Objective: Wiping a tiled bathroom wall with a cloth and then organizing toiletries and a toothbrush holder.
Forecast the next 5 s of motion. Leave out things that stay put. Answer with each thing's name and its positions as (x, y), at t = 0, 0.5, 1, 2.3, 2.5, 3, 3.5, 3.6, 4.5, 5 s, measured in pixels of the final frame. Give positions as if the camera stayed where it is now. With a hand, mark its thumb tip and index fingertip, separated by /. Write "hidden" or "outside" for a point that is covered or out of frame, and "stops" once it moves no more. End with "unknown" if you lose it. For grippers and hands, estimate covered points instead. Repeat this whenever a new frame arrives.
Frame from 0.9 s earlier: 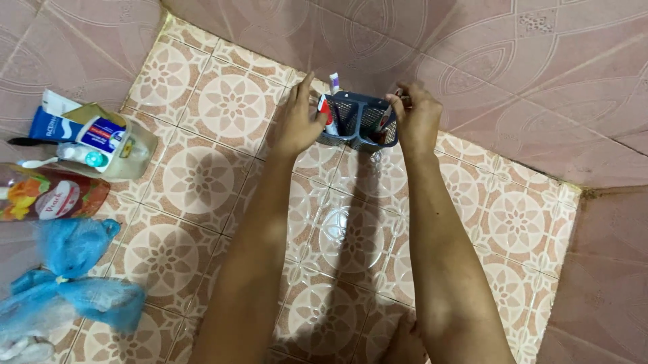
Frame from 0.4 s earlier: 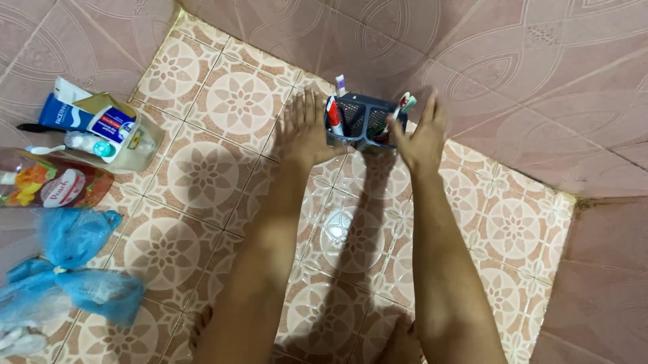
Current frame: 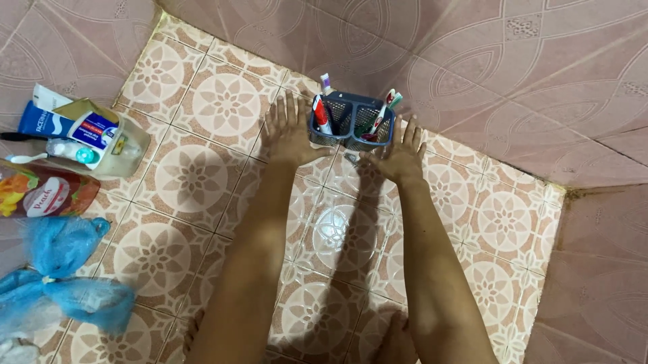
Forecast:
blue mesh toothbrush holder with toothbrushes and toothpaste: (351, 121) (354, 121) (352, 121) outside hidden hidden hidden hidden hidden hidden
left hand: (335, 152)/(299, 100) (333, 157)/(309, 107) (329, 153)/(308, 96) outside unknown
right hand: (359, 157)/(400, 116) (361, 155)/(395, 119) (363, 157)/(398, 111) outside unknown

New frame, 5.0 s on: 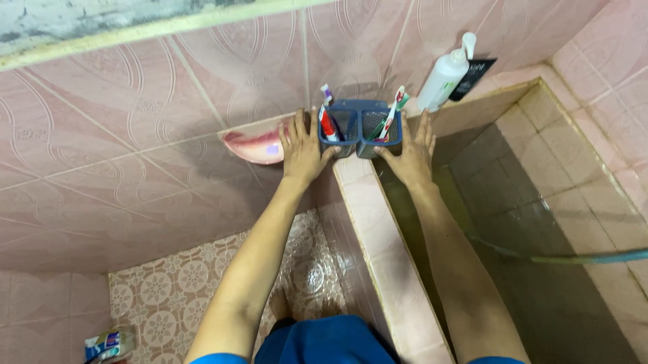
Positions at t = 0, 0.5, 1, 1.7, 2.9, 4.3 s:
blue mesh toothbrush holder with toothbrushes and toothpaste: (359, 127) (349, 119) (340, 111) (342, 109) (340, 110) (306, 142)
left hand: (339, 150)/(314, 109) (332, 143)/(304, 107) (327, 137)/(295, 105) (325, 132)/(302, 106) (323, 129)/(301, 109) (159, 258)/(127, 240)
right hand: (373, 149)/(402, 111) (364, 138)/(387, 101) (358, 126)/(378, 88) (362, 120)/(382, 96) (363, 116)/(380, 96) (201, 244)/(207, 209)

